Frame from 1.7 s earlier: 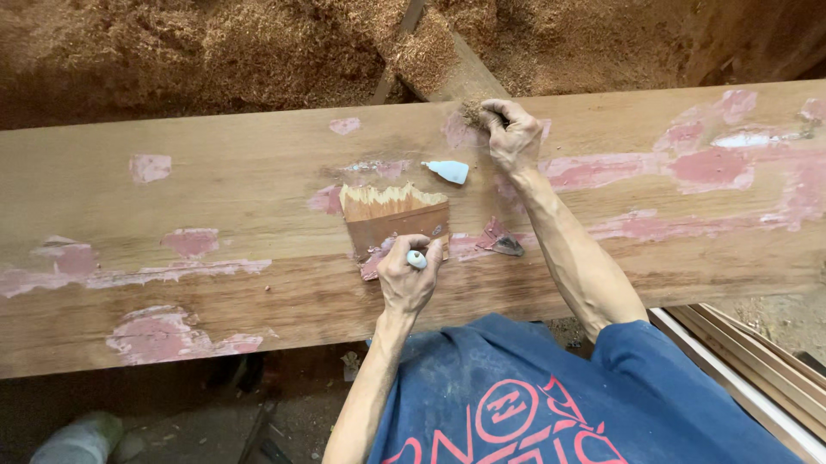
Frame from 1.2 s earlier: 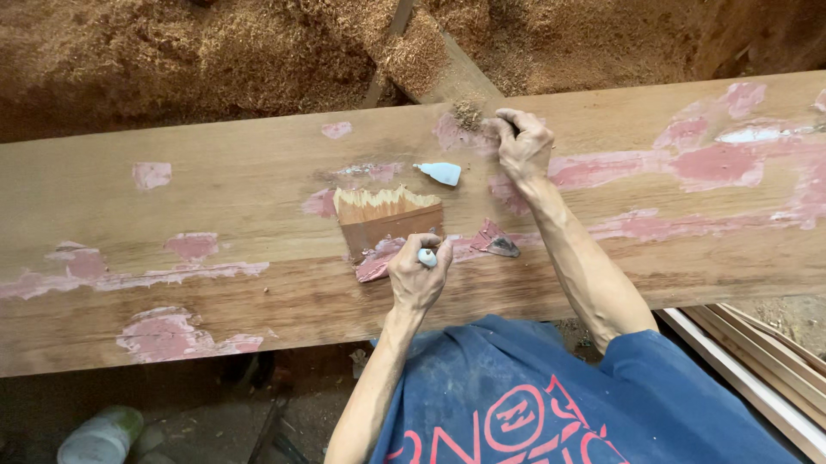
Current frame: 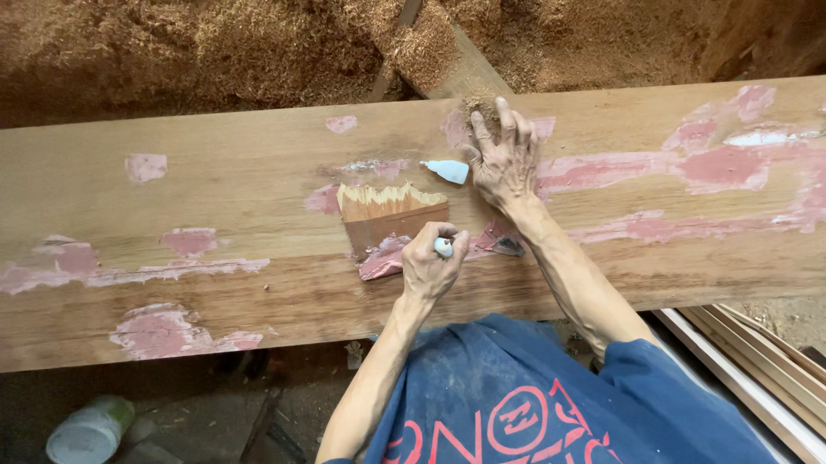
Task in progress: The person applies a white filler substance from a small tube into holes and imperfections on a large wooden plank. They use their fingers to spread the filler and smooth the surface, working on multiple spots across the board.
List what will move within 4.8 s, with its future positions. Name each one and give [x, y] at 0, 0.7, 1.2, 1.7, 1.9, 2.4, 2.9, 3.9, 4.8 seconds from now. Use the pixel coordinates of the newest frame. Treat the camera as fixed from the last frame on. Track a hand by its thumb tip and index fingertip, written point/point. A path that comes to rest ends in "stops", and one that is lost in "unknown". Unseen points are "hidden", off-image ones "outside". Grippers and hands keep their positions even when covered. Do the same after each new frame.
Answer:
right hand: [464, 147]/[475, 116] [475, 129]/[481, 110] [463, 157]/[470, 124] [468, 144]/[495, 105] [475, 148]/[503, 108] [452, 164]/[462, 117] [463, 160]/[477, 114] [468, 159]/[478, 113] [471, 186]/[471, 132]

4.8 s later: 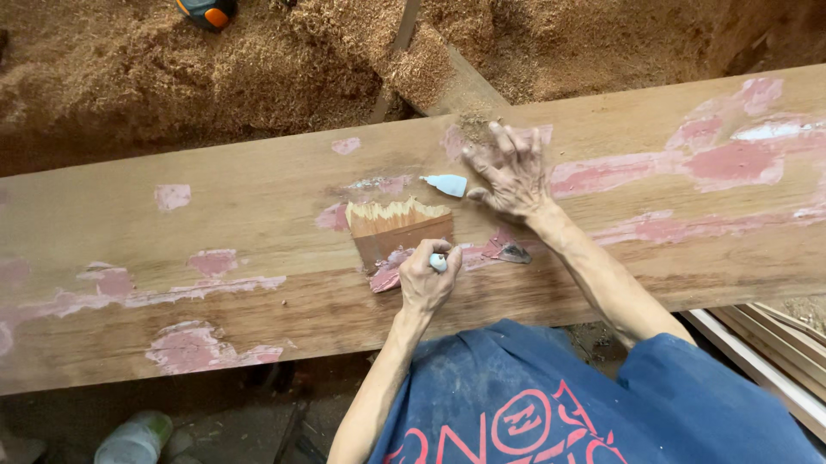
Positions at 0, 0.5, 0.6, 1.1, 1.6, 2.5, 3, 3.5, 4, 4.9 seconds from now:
small white glue bottle with orange mark: [438, 263] [437, 263] [440, 264] [440, 263] [438, 258] [497, 129] [488, 153] [464, 229] [439, 235] [422, 248]
clump of sawdust: [476, 125] [477, 121] [474, 122] [478, 120] [474, 126] [461, 144] stops
left hand: [457, 249]/[446, 247] [458, 250]/[447, 249] [459, 251]/[448, 248] [459, 249]/[447, 247] [461, 244]/[448, 241] [369, 210]/[354, 197] [434, 197]/[421, 181] [450, 210]/[445, 199] [409, 222]/[398, 211] [426, 255]/[415, 232]
right hand: [470, 196]/[467, 144] [480, 185]/[477, 133] [477, 179]/[479, 125] [465, 176]/[473, 125] [470, 166]/[488, 114] [501, 126]/[504, 117] [492, 156]/[494, 148] [456, 226]/[463, 207] [431, 239]/[439, 222] [426, 236]/[433, 236]

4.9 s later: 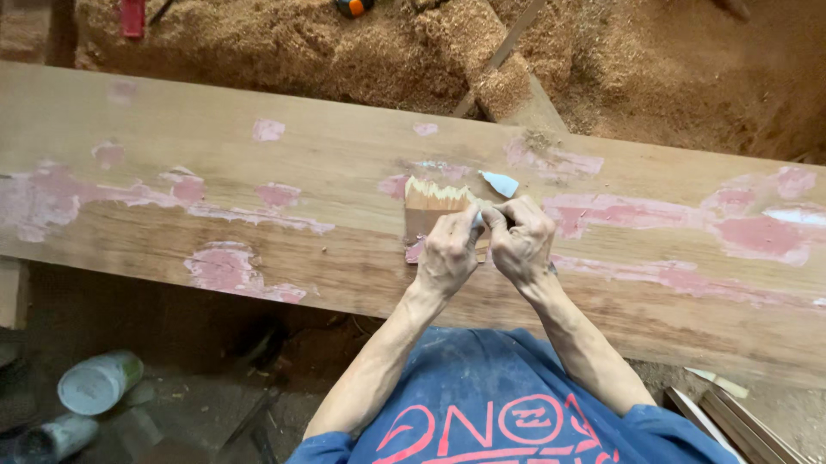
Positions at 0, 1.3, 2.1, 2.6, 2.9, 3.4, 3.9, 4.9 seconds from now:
small white glue bottle with orange mark: [479, 219] [468, 201] [491, 243] [499, 206] [502, 205] [490, 195] [504, 174] [572, 136]
left hand: [478, 229]/[478, 201] [480, 206]/[469, 183] [490, 244]/[500, 228] [500, 210]/[502, 190] [504, 212]/[507, 193] [489, 200]/[493, 178] [498, 178]/[500, 160] [371, 166]/[364, 158]
right hand: [487, 207]/[492, 211] [483, 192]/[481, 190] [505, 247]/[506, 238] [514, 214]/[516, 189] [516, 209]/[520, 191] [570, 117]/[597, 79] [520, 200]/[519, 181] [573, 135]/[576, 130]

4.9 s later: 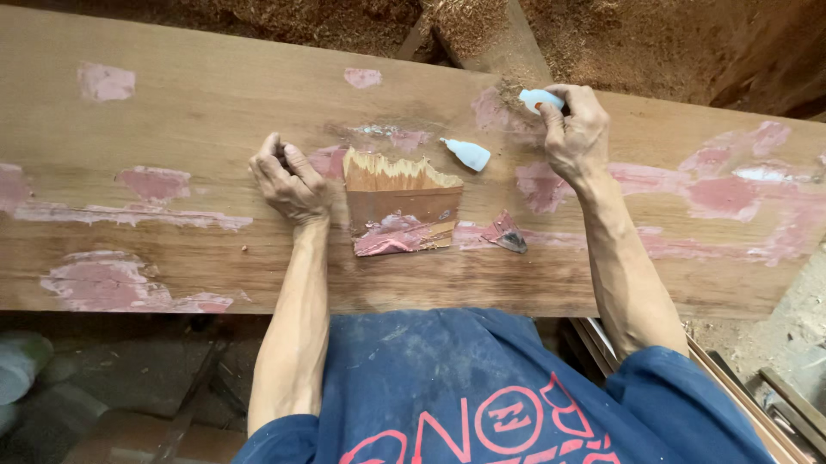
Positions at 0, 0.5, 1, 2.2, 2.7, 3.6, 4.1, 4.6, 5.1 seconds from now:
small white glue bottle with orange mark: [542, 101] [542, 98] [543, 96] [525, 89] [521, 98] [536, 84] [534, 84] [525, 81] [550, 108]
right hand: [544, 101]/[548, 93] [544, 98]/[546, 90] [545, 96]/[544, 90] [529, 88]/[533, 84] [526, 96]/[529, 93] [539, 82]/[543, 79] [540, 78]/[543, 80] [529, 71]/[531, 71] [557, 112]/[553, 107]

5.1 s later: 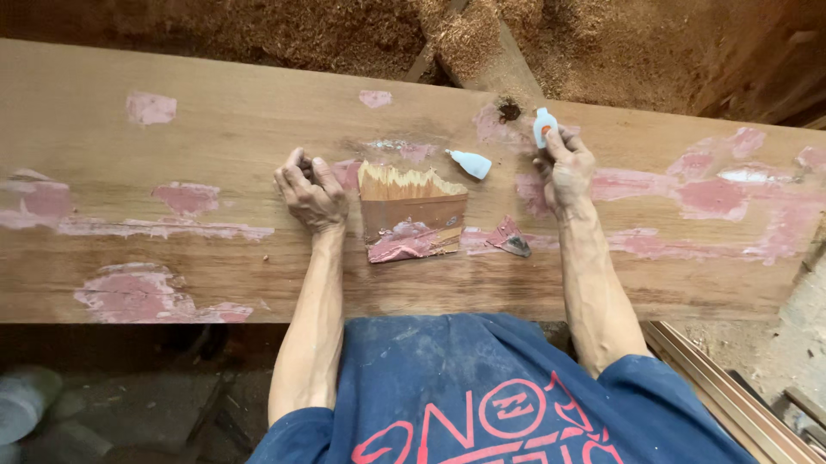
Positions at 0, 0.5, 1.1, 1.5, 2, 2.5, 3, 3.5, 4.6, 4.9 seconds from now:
small white glue bottle with orange mark: [545, 128] [518, 153] [511, 118] [525, 130] [522, 109] [517, 107] [510, 107] [524, 107] [510, 116] [520, 109]
left hand: [314, 161]/[300, 153] [378, 208]/[370, 200] [358, 221]/[348, 213] stops
right hand: [551, 131]/[547, 127] [521, 157]/[526, 151] [519, 120]/[521, 115] [529, 130]/[533, 123] [531, 108]/[533, 109] [525, 107]/[529, 102] [518, 102]/[522, 100] [528, 103]/[532, 101] [514, 111]/[517, 109] [525, 103]/[528, 103]

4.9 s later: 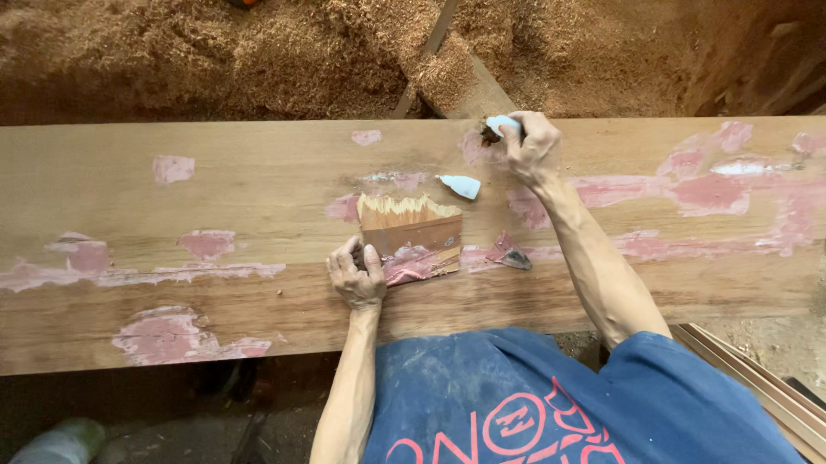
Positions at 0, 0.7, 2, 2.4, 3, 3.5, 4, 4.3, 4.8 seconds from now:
small white glue bottle with orange mark: [502, 126] [517, 122] [503, 128] [505, 131] [528, 189] [463, 223] [437, 222] [434, 217] [500, 164]
left hand: [368, 246]/[356, 239] [368, 244]/[358, 239] [370, 245]/[358, 238] [372, 245]/[359, 239] [369, 244]/[359, 237] [469, 244]/[462, 224] [442, 235]/[438, 226] [434, 227]/[435, 215] [452, 227]/[446, 211]
right hand: [506, 121]/[509, 120] [518, 119]/[522, 118] [505, 124]/[509, 123] [510, 124]/[512, 123] [527, 198]/[529, 189] [472, 231]/[464, 218] [483, 200]/[485, 190] [470, 201]/[470, 190] [505, 172]/[502, 170]

